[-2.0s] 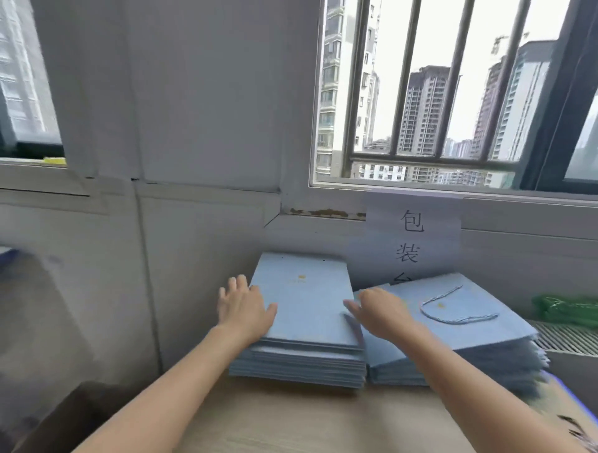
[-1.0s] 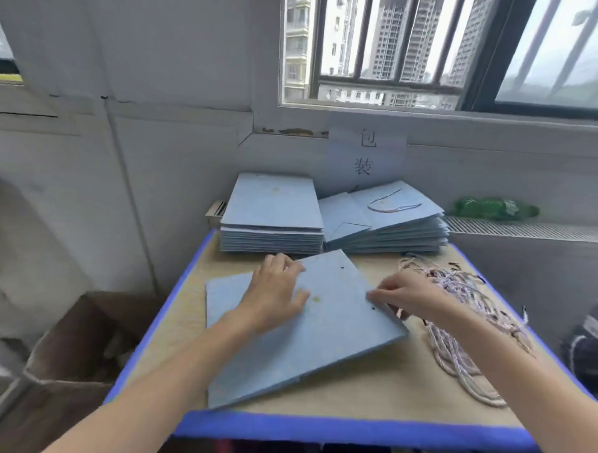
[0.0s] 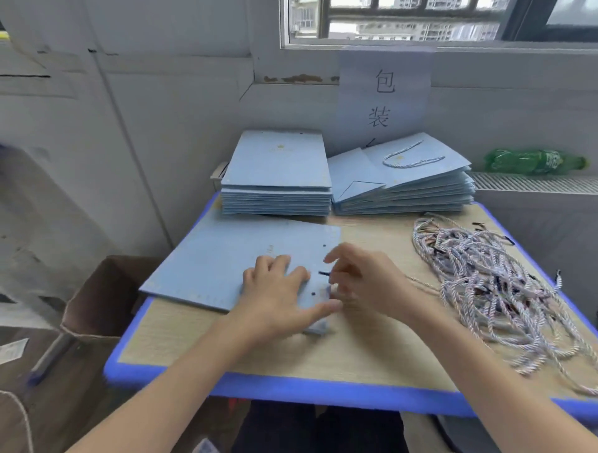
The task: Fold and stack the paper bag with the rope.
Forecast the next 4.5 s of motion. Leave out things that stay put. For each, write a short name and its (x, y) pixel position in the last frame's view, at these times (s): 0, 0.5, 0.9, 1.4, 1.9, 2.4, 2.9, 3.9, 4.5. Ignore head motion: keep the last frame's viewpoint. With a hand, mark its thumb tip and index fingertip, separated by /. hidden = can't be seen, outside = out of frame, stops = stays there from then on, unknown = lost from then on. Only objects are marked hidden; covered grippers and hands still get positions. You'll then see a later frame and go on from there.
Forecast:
light blue paper bag: (245, 266) (246, 261) (245, 261) (244, 262) (236, 263) (238, 263) (239, 260) (242, 281) (250, 288)
white twisted rope handle: (411, 280) (398, 287) (404, 291) (404, 293) (321, 285) (344, 276) (322, 259) (340, 279) (327, 270)
left hand: (334, 300)/(311, 271) (329, 308)/(305, 277) (326, 300)/(307, 275) (302, 279)/(299, 295) (298, 296)/(299, 265) (321, 264)/(303, 254) (332, 271)/(316, 247) (338, 294)/(319, 254) (350, 303)/(331, 262)
right hand: (337, 274)/(323, 268) (330, 284)/(318, 290) (325, 284)/(305, 295) (313, 279)/(309, 287) (323, 279)/(324, 284) (363, 257)/(363, 261) (360, 247)/(358, 250) (361, 272)/(363, 271) (336, 269)/(334, 266)

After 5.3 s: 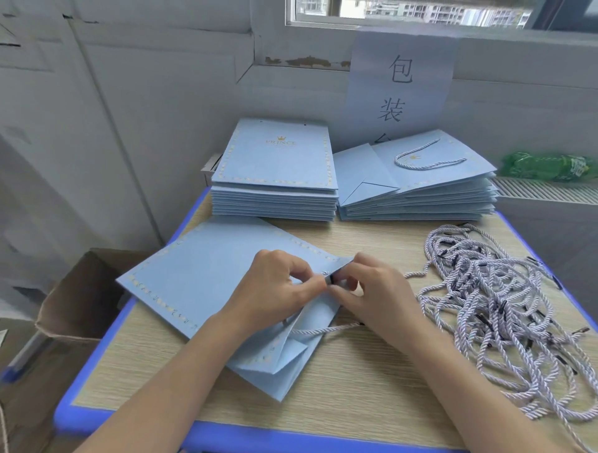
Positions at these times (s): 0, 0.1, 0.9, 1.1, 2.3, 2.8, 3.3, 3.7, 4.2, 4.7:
light blue paper bag: (234, 294) (234, 293) (240, 279) (226, 237) (224, 285) (223, 279) (242, 279) (241, 277) (241, 279) (237, 271)
white twisted rope handle: (318, 330) (320, 329) (327, 279) (358, 281) (336, 341) stops
white twisted rope handle: hidden hidden hidden hidden (355, 269) (349, 273) (378, 310) (339, 289) (399, 298) (309, 280)
left hand: (325, 277)/(314, 295) (328, 280)/(323, 285) (292, 320)/(285, 306) (285, 230)/(288, 232) (325, 329)/(306, 289) (323, 324)/(303, 280) (331, 330)/(318, 267) (331, 331)/(320, 269) (323, 326)/(316, 282) (291, 289)/(283, 313)
right hand: (328, 286)/(334, 288) (336, 278)/(342, 285) (372, 302)/(343, 275) (341, 251)/(341, 247) (366, 285)/(356, 292) (337, 253)/(336, 247) (336, 267)/(321, 267) (308, 294)/(306, 299) (297, 305)/(294, 311) (316, 285)/(325, 300)

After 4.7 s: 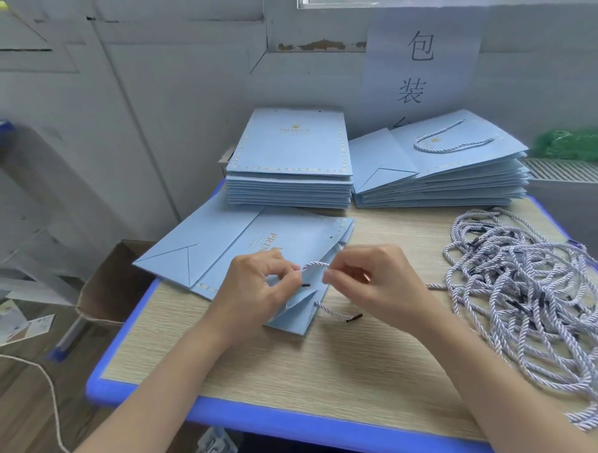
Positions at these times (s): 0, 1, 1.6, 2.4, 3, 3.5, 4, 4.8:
light blue paper bag: (248, 257) (238, 250) (246, 277) (248, 277) (249, 270) (248, 262) (241, 260) (354, 162)
white twisted rope handle: (335, 313) (335, 313) (335, 313) (335, 313) (335, 313) (335, 313) (319, 326) (485, 8)
white twisted rope handle: (320, 265) (312, 258) (340, 273) (319, 267) (320, 304) (323, 262) (319, 229) (252, 61)
left hand: (301, 274)/(294, 298) (281, 249)/(306, 231) (347, 312)/(337, 253) (339, 285)/(327, 264) (325, 255)/(311, 268) (331, 270)/(321, 269) (322, 238)/(316, 247) (231, 11)/(220, 22)
right hand: (326, 271)/(336, 286) (375, 260)/(369, 265) (372, 244)/(373, 244) (345, 256)/(329, 264) (335, 254)/(341, 257) (358, 246)/(383, 261) (327, 256)/(354, 288) (421, 4)/(421, 15)

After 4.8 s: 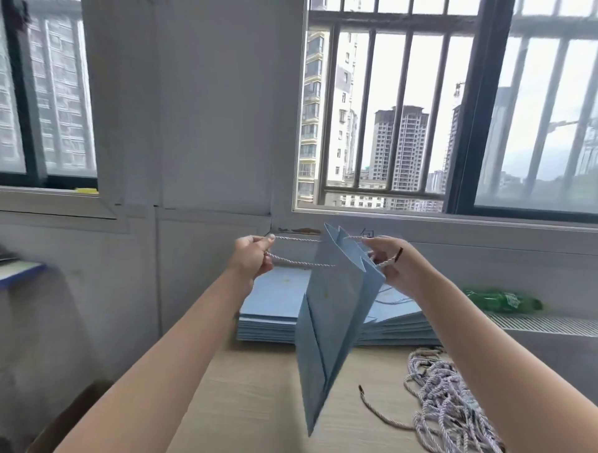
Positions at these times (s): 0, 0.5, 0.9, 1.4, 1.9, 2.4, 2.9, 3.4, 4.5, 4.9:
light blue paper bag: (335, 313) (321, 318) (326, 318) (329, 320) (333, 346) (306, 380) (322, 449) (323, 451) (321, 450) (294, 390)
white twisted rope handle: (378, 262) (364, 297) (369, 308) (380, 303) hidden hidden hidden hidden hidden hidden
white twisted rope handle: (280, 259) (268, 289) (272, 297) (279, 290) (316, 316) (292, 338) (306, 418) (308, 422) (305, 424) (301, 368)
left hand: (272, 237)/(268, 243) (262, 283)/(258, 294) (266, 294)/(264, 305) (280, 268)/(274, 266) (337, 276)/(314, 238) (284, 291)/(267, 279) (290, 366)/(261, 358) (310, 378)/(305, 347) (298, 378)/(280, 356) (295, 318)/(287, 292)
right hand: (359, 244)/(359, 249) (364, 293)/(371, 312) (364, 311)/(372, 333) (368, 274)/(374, 280) (324, 296)/(314, 277) (348, 279)/(350, 275) (364, 362)/(368, 364) (311, 369)/(310, 346) (332, 373)/(331, 362) (337, 332)/(346, 321)

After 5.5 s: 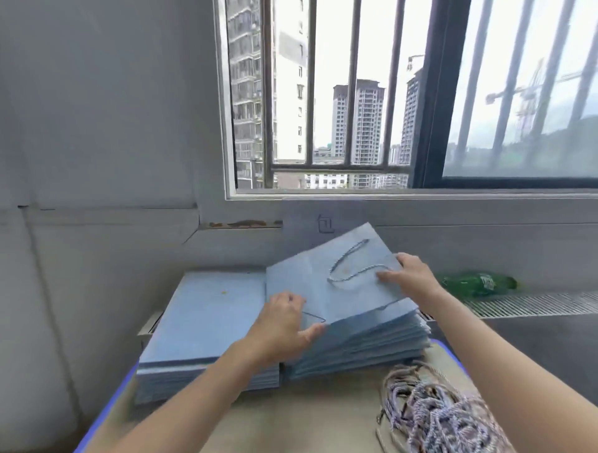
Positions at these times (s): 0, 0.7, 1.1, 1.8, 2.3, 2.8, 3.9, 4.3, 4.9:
light blue paper bag: (335, 285) (335, 308) (344, 309) stops
light blue paper bag: (213, 313) (213, 313) (216, 311) (206, 404) outside outside outside outside outside
white twisted rope handle: (344, 271) (346, 296) (349, 302) stops
white twisted rope handle: hidden hidden hidden hidden outside (321, 451) outside outside outside
left hand: (323, 322)/(304, 295) (299, 313)/(295, 307) (189, 318)/(168, 313) (148, 368)/(159, 335) outside outside outside outside outside
right hand: (375, 272)/(381, 266) (373, 296)/(365, 291) (272, 306)/(284, 308) (304, 321)/(317, 302) (373, 430)/(381, 445) (315, 446)/(307, 446) outside outside outside

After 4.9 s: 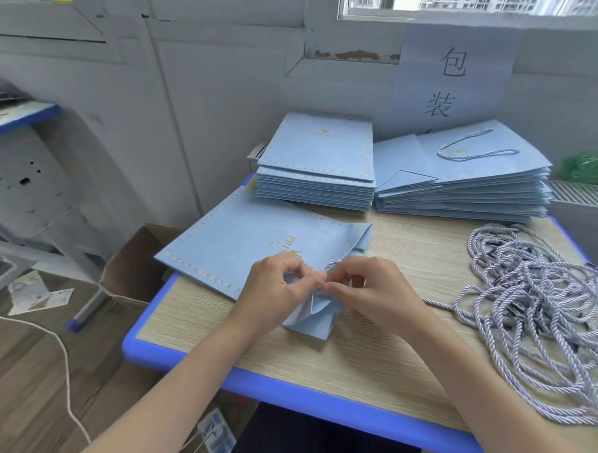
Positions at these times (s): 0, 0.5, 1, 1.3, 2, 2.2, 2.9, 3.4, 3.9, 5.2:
light blue paper bag: (266, 250) (258, 249) (254, 251) (258, 258) (268, 275) (268, 276) (262, 264) (262, 263) (268, 262) (286, 227)
white twisted rope handle: (425, 302) (349, 283) (361, 305) (364, 310) (377, 319) (377, 319) (362, 323) (357, 317) (358, 290) (391, 240)
left hand: (328, 273)/(315, 290) (322, 294)/(321, 263) (342, 258)/(335, 246) (356, 288)/(342, 257) (371, 310)/(351, 275) (368, 297)/(350, 269) (345, 262)/(329, 275) (343, 258)/(332, 269) (369, 280)/(334, 269) (353, 240)/(358, 228)
right hand: (317, 285)/(323, 294) (400, 275)/(402, 281) (361, 280)/(364, 274) (369, 270)/(369, 257) (363, 271)/(364, 271) (363, 270)/(356, 272) (353, 264)/(362, 263) (350, 259)/(354, 255) (401, 250)/(409, 258) (387, 194)/(388, 217)

